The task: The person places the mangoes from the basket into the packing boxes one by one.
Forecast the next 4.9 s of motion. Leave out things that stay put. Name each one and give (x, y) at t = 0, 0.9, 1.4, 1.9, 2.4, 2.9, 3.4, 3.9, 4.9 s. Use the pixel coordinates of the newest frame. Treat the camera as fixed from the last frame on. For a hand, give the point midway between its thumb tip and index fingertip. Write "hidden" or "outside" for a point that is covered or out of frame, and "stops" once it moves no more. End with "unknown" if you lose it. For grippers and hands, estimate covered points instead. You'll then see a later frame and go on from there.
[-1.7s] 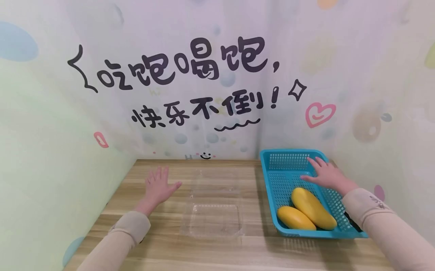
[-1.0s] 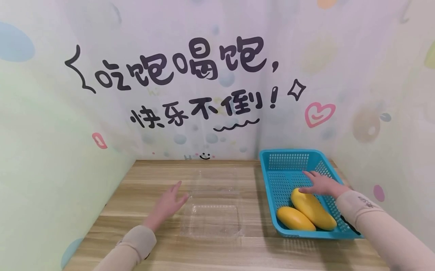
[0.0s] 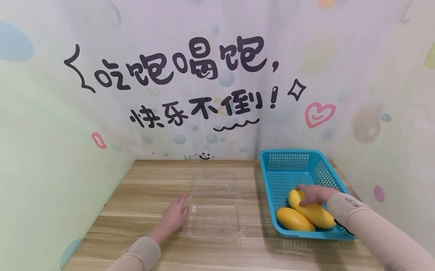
large yellow mango: (311, 210) (311, 211) (311, 210) (310, 196) (308, 181) (306, 171) (294, 163) (271, 164) (230, 191)
right hand: (296, 198) (298, 202) (299, 201) (298, 187) (295, 171) (293, 161) (280, 155) (258, 154) (217, 180)

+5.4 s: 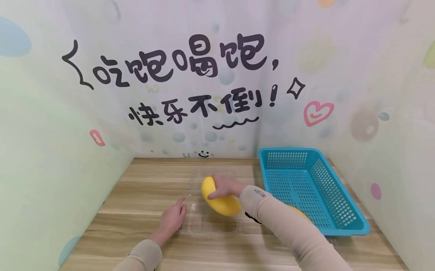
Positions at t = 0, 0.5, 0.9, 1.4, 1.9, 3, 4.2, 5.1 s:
large yellow mango: (220, 198) (216, 207) (213, 213) stops
right hand: (209, 187) (205, 195) (203, 201) (202, 203) (202, 205) (203, 203) (255, 157) (284, 198)

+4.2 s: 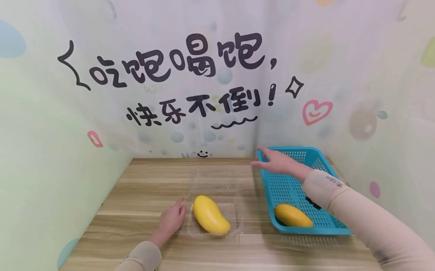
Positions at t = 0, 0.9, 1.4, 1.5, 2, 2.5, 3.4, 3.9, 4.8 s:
small orange-yellow mango: (293, 217) (293, 217) (293, 217) (293, 217) (293, 218) (294, 217) (300, 197) (298, 180) (273, 168)
right hand: (254, 156) (283, 197) (284, 212) (284, 214) (286, 216) (286, 216) (292, 192) (289, 174) (266, 161)

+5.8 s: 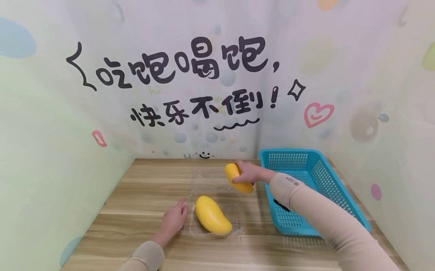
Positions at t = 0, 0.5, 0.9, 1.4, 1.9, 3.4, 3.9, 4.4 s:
small orange-yellow mango: (239, 178) (233, 189) (229, 196) (225, 201) (224, 206) (226, 210) stops
right hand: (232, 173) (227, 183) (222, 190) (219, 193) (218, 199) (225, 179) (235, 173) (236, 173)

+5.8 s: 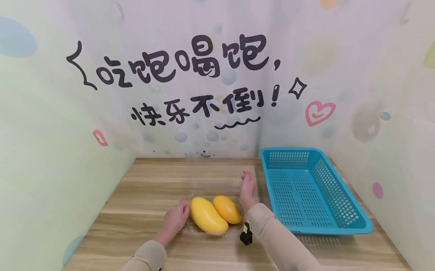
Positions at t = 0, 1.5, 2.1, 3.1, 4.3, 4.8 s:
clear plastic clamshell box: (215, 202) (214, 211) (214, 212) (215, 213) (218, 208) (218, 208)
left hand: (188, 200) (184, 204) (182, 212) (184, 220) (188, 216) (188, 216)
right hand: (243, 172) (244, 192) (243, 204) (244, 221) (245, 216) (245, 216)

